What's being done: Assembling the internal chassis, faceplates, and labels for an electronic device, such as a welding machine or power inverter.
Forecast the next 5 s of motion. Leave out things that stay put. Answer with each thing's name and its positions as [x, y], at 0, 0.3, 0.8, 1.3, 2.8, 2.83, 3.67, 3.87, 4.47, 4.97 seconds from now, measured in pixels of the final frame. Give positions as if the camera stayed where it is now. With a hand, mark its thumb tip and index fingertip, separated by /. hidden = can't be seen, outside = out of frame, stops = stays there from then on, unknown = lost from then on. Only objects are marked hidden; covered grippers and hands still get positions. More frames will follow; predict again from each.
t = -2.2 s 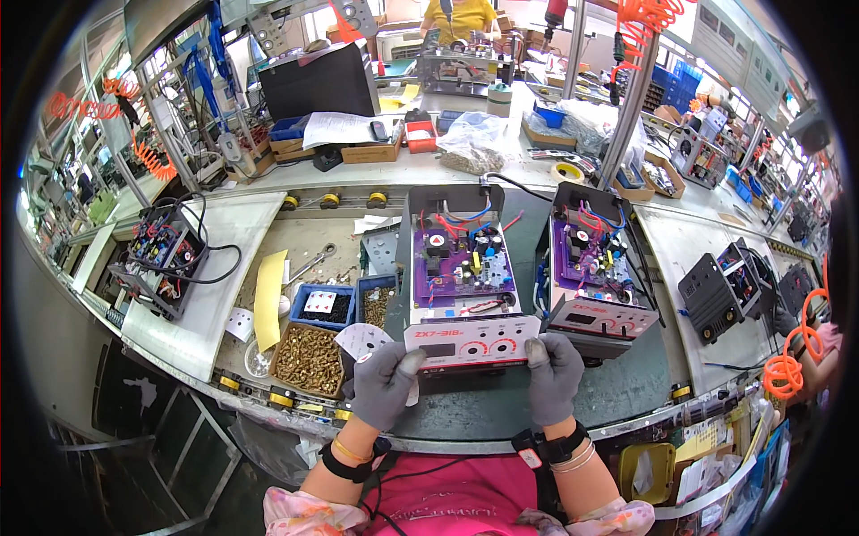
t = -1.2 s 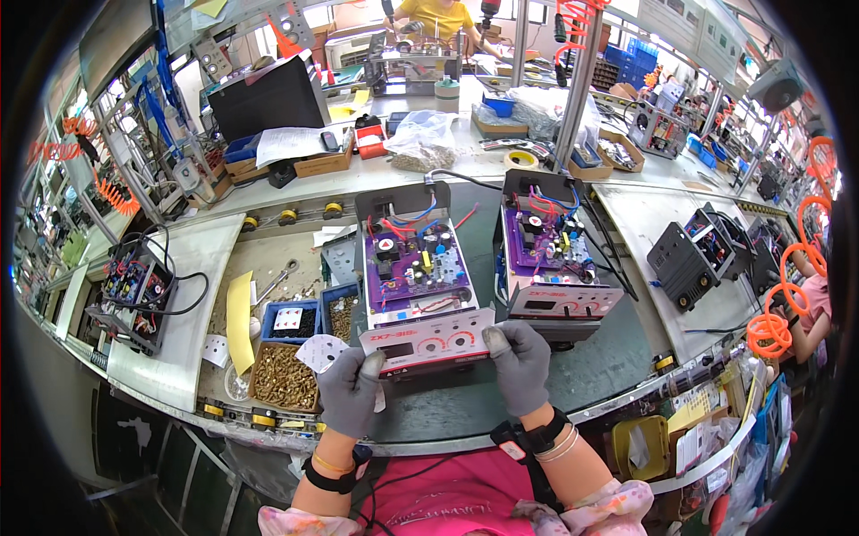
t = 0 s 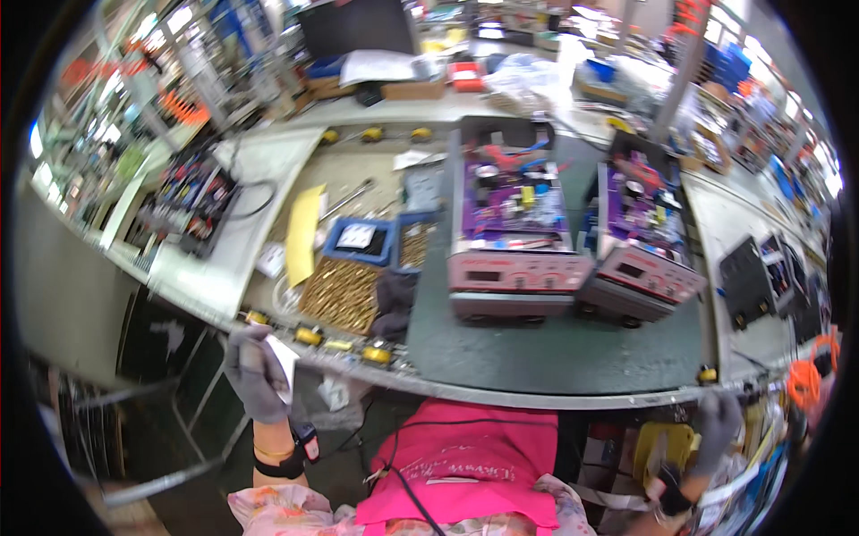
white label backing paper: [281, 364] [307, 383] hidden hidden hidden hidden hidden hidden hidden hidden
left hand: [253, 340]/[268, 331] [276, 364]/[286, 366] [341, 403]/[338, 394] [354, 426]/[351, 417] [501, 463]/[516, 446] [501, 463]/[516, 447] [513, 470]/[522, 450] [511, 471]/[519, 454] [591, 427]/[601, 434] [616, 401]/[628, 418]
right hand: [709, 396]/[707, 404] [732, 451]/[746, 435] [727, 426]/[733, 407] [727, 463]/[732, 455] [704, 487]/[706, 483] [704, 488]/[705, 485] [702, 487]/[702, 478] [709, 482]/[710, 473] [717, 484]/[726, 475] [695, 455]/[706, 439]

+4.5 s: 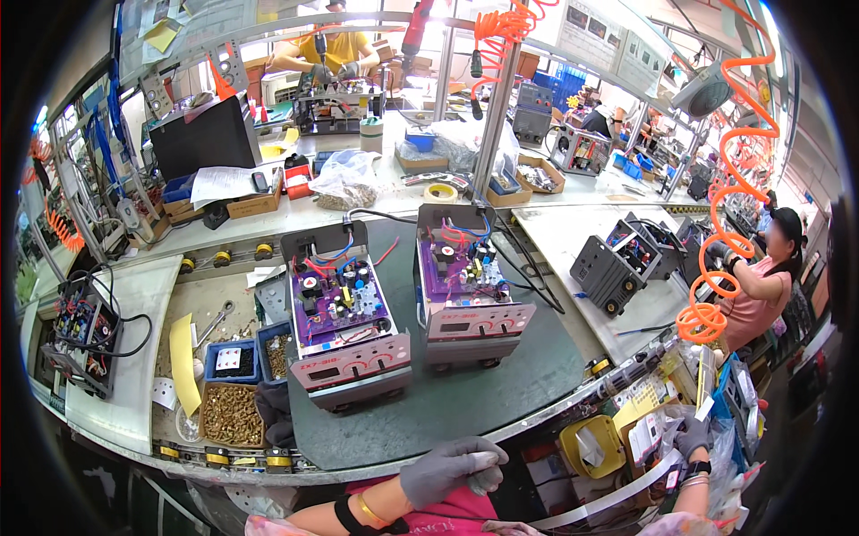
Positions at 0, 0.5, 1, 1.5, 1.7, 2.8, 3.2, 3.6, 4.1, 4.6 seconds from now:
black knob with orange cap: hidden hidden [459, 437] [494, 409] [524, 361] [506, 337] stops
black knob with orange cap: hidden hidden hidden hidden hidden hidden hidden [456, 414] [500, 358] [490, 338]
black knob with orange cap: hidden hidden [439, 456] [445, 446] [436, 444] [449, 445] [461, 434] [437, 441] hidden hidden
left hand: [487, 460]/[503, 462] [503, 431]/[528, 438] [444, 427]/[464, 427] [450, 422]/[460, 427] [443, 425]/[455, 426] [447, 426]/[461, 424] [457, 422]/[462, 419] [443, 413]/[457, 403] [428, 422]/[446, 421] [434, 422]/[447, 423]
right hand: [678, 433]/[682, 422] [617, 435]/[619, 419] [455, 445]/[453, 409] [484, 414]/[487, 388] [511, 367]/[519, 348] [498, 341]/[509, 325] [497, 338]/[507, 324] [464, 425]/[468, 384] [494, 367]/[494, 348] [486, 345]/[491, 326]

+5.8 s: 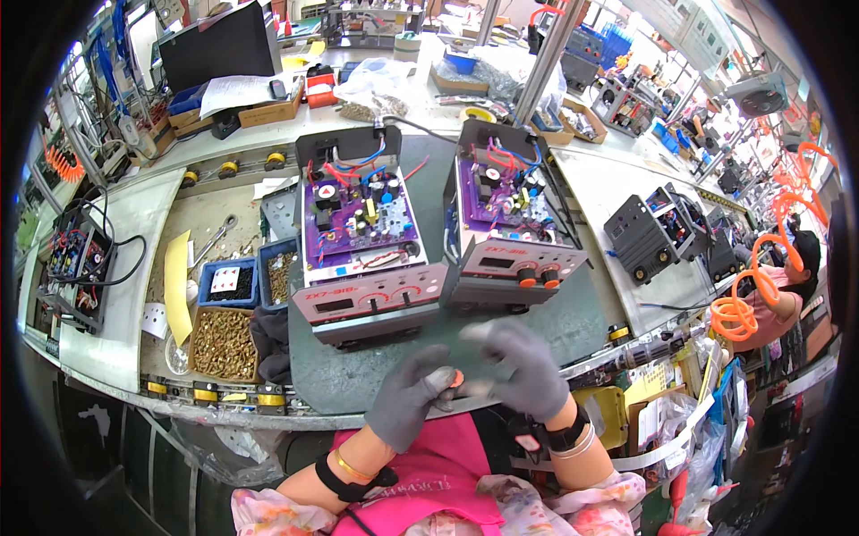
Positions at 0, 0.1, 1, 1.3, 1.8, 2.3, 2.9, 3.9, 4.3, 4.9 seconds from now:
black knob with orange cap: [454, 378] [460, 381] [421, 310] [415, 309] [404, 310] [400, 306] [410, 303] stops
black knob with orange cap: hidden hidden hidden hidden [409, 392] [412, 397] [418, 391] [371, 316] [377, 310] [377, 310]
left hand: [446, 373]/[451, 355] [447, 370]/[453, 352] [401, 380]/[417, 368] [399, 379]/[415, 366] [406, 380]/[423, 370] [407, 381]/[432, 373] [373, 371]/[423, 369] [346, 331]/[323, 305] [351, 337]/[323, 306] [325, 338]/[302, 297]
right hand: [471, 368]/[478, 328] [454, 393]/[447, 359] [418, 317]/[421, 292] [412, 315]/[415, 289] [410, 315]/[408, 294] [404, 310]/[401, 289] [413, 406]/[399, 379] [382, 310]/[372, 302] [397, 310]/[408, 274] [447, 358]/[476, 304]

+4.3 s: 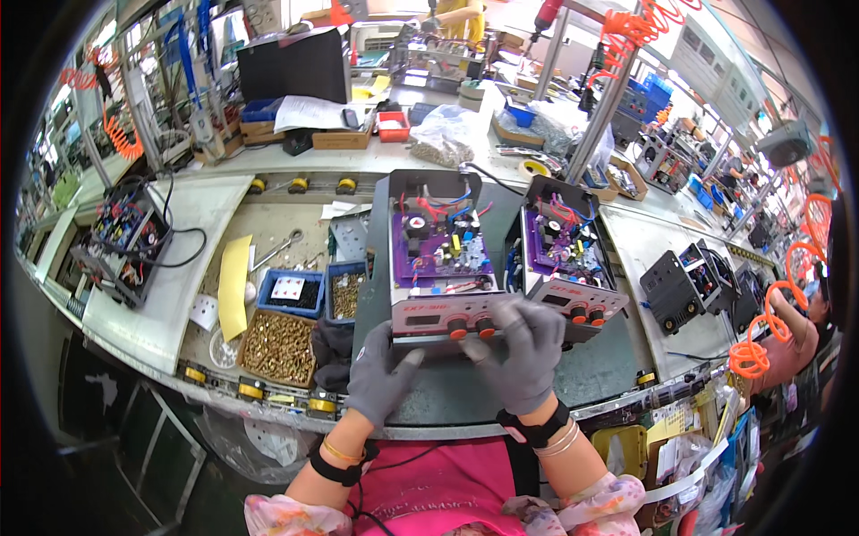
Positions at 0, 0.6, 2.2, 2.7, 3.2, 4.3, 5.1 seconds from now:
long white barcode label strip: [685, 482] [685, 482] hidden [518, 452] [557, 407] [567, 375] [538, 385]
left hand: [417, 353]/[393, 323] [390, 352]/[374, 312] [556, 443]/[560, 421] [547, 421]/[558, 428] [599, 374]/[597, 388] [603, 365]/[608, 346] [529, 486]/[539, 467]
right hand: [474, 331]/[492, 300] [509, 377]/[540, 332] [735, 433]/[740, 421] [538, 486]/[534, 471] [705, 489]/[706, 482] [699, 459]/[699, 457] [696, 471]/[696, 471]

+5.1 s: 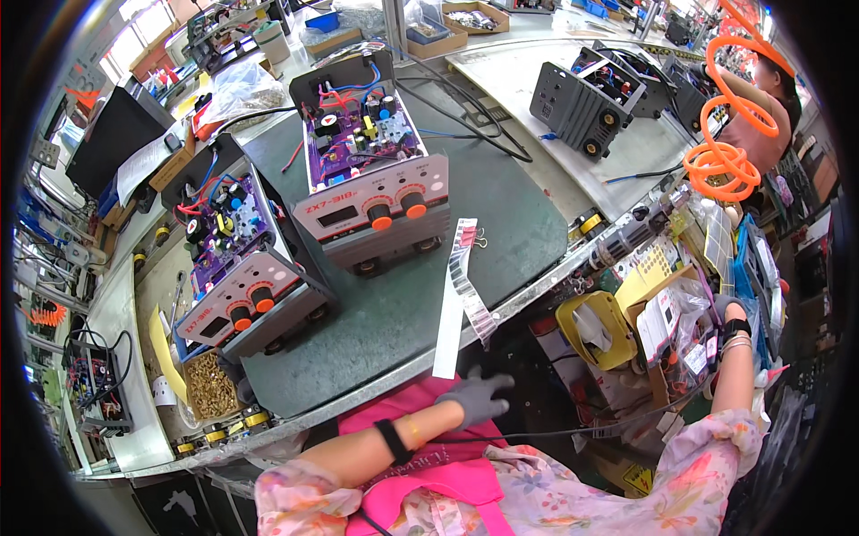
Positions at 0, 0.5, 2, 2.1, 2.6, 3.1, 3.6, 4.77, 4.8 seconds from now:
long white barcode label strip: [460, 288] [451, 312] [435, 325] [436, 323] [464, 316] [456, 323] [464, 320] stops
black handheld barcode scanner: hidden hidden [746, 379] [675, 383] [515, 369] [562, 332] [556, 355] [537, 377] [536, 377]
left hand: [502, 406]/[508, 378] [507, 385]/[514, 364] [409, 305]/[426, 282] [411, 304]/[427, 281] [451, 380]/[438, 307] [463, 397]/[469, 364] [470, 396]/[472, 364] [476, 395]/[479, 355] [476, 395]/[479, 355]
right hand: [713, 306]/[714, 305] [714, 302]/[723, 296] [729, 394]/[744, 340] [644, 416]/[654, 363] [516, 399]/[478, 361] [558, 336]/[557, 312] [514, 377]/[560, 309] [488, 403]/[522, 347] [484, 403]/[515, 350]

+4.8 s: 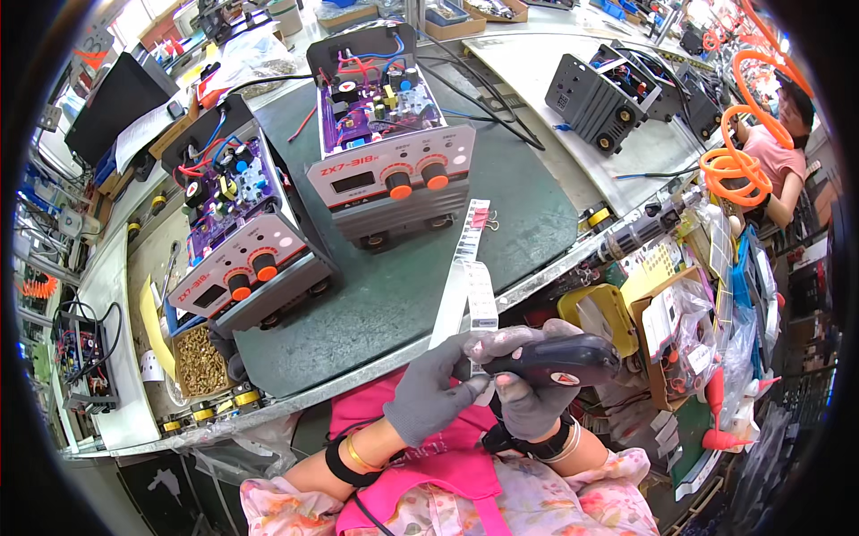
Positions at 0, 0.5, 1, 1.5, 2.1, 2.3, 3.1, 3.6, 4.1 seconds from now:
black handheld barcode scanner: [553, 362] [561, 361] [561, 347] [593, 308] [602, 301] [595, 303] [570, 327] [565, 335] [567, 340]
left hand: [481, 381]/[486, 338] [485, 381]/[490, 335] [485, 385]/[481, 339] [479, 373]/[481, 323] [477, 373]/[478, 310] [477, 372]/[480, 315] [473, 369]/[476, 317] [481, 371]/[478, 324] [488, 374]/[488, 341]
right hand: [500, 387]/[531, 333] [510, 380]/[527, 334] [503, 370]/[534, 310] [565, 316]/[595, 275] [586, 297]/[609, 267] [575, 302]/[601, 270] [523, 345]/[571, 285] [516, 350]/[561, 293] [520, 353]/[567, 296]

